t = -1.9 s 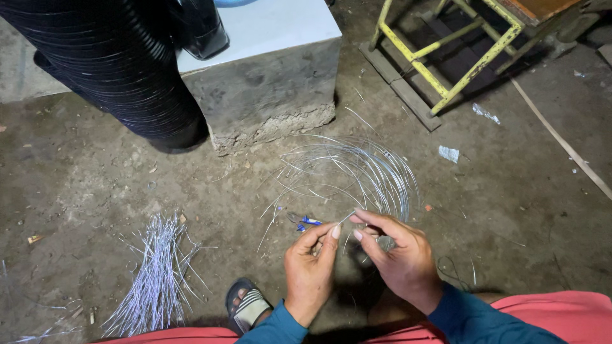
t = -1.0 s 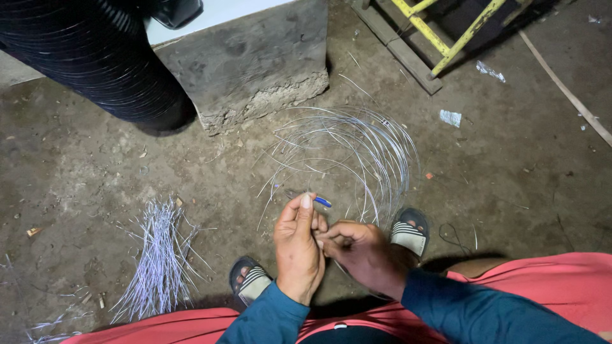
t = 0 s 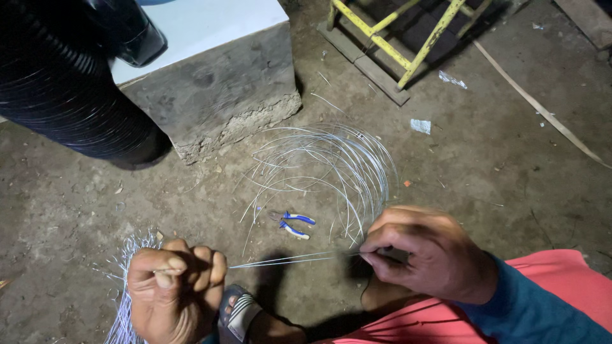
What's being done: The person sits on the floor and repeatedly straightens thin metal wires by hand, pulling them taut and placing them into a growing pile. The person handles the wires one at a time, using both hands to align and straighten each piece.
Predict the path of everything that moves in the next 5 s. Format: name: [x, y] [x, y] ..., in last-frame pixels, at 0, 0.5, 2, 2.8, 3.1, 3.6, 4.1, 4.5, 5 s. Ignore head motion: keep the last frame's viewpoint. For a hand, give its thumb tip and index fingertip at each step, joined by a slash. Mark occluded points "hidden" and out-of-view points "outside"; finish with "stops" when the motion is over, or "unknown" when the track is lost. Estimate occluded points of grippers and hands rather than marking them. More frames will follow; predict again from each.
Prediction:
thin silver wire: [287, 260] [292, 252] [338, 244] [337, 241] [336, 244] [333, 247] [338, 255] [338, 251] [342, 253]
left hand: [166, 276]/[176, 270] [172, 273]/[184, 269] [332, 244]/[335, 240] [332, 242]/[334, 243] [326, 247]/[324, 251] [324, 251]/[322, 253] [335, 255]/[335, 265] [333, 252]/[331, 259] [334, 259]/[333, 258]
right hand: [364, 259]/[371, 249] [370, 253]/[373, 244] [343, 248]/[344, 250] [345, 241]/[342, 248] [344, 248]/[345, 244] [346, 250]/[340, 252] [349, 268]/[349, 252] [351, 265]/[346, 249] [348, 254]/[350, 260]

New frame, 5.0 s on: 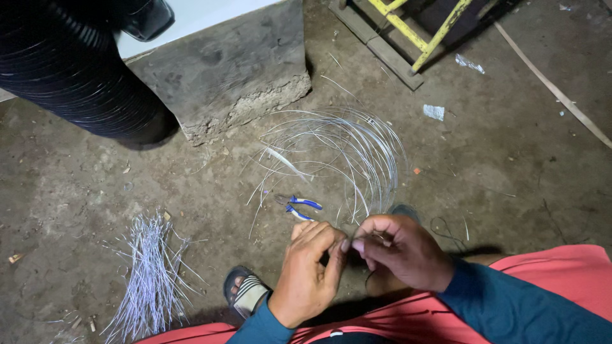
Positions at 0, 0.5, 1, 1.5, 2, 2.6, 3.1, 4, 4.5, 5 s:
thin silver wire: [350, 244] [347, 266] [349, 232] [396, 205] [247, 206] [149, 282] hidden hidden hidden hidden
thin silver wire: hidden hidden hidden hidden hidden [347, 159] [351, 178] [305, 226] [347, 186] [383, 181]
left hand: [342, 249]/[341, 248] [343, 263]/[350, 266] [338, 238]/[337, 233] [325, 258]/[321, 254] [226, 226]/[231, 219] [149, 278]/[135, 278] [192, 243]/[168, 230] [172, 199]/[176, 193] [256, 238]/[253, 198] [220, 202]/[234, 194]
right hand: [356, 245]/[357, 251] [371, 290]/[357, 270] [362, 239]/[373, 243] [446, 148]/[464, 171] [371, 171]/[371, 167] [364, 201]/[357, 186] [353, 195]/[354, 189] [316, 223]/[316, 220] [356, 180]/[351, 175] [390, 169]/[396, 159]

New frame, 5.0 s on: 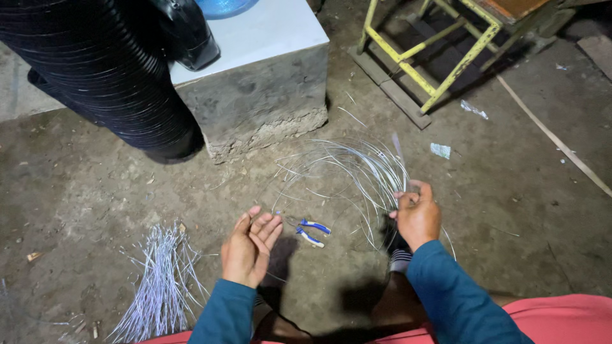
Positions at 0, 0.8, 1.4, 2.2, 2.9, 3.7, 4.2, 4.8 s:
thin silver wire: [398, 205] [347, 288] [319, 326] [311, 222] [294, 256] [276, 244] [332, 233] [324, 234]
left hand: [245, 215]/[258, 208] [260, 217]/[267, 218] [280, 220]/[285, 218] [308, 229]/[313, 226] [272, 215]/[281, 213] [162, 230]/[171, 228] [212, 208]/[200, 193] [322, 239]/[322, 231]
right hand: [405, 195]/[410, 186] [342, 235]/[335, 222] [322, 297]/[316, 302] [324, 237]/[317, 219] [304, 263]/[300, 264] [339, 249]/[338, 243] [338, 230]/[338, 232] [334, 239]/[332, 239]

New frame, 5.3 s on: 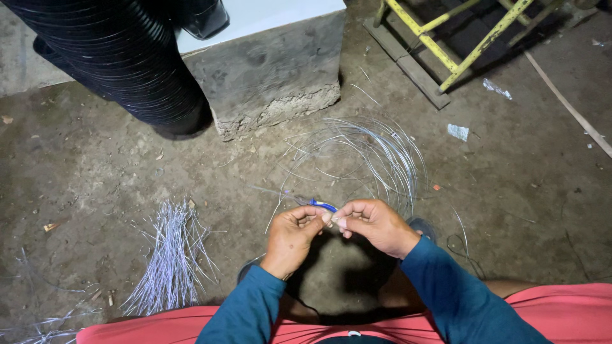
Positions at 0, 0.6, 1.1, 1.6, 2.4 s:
thin silver wire: [331, 220] [334, 222] [334, 228] [345, 233] [348, 252]
left hand: [327, 218]/[329, 215] [329, 222]/[332, 223] [328, 227]/[329, 234] [337, 234]/[334, 238] [339, 251]/[346, 257]
right hand: [341, 223]/[336, 224] [341, 224]/[338, 226] [340, 237]/[343, 229] [354, 232]/[349, 235] [376, 283]/[355, 255]

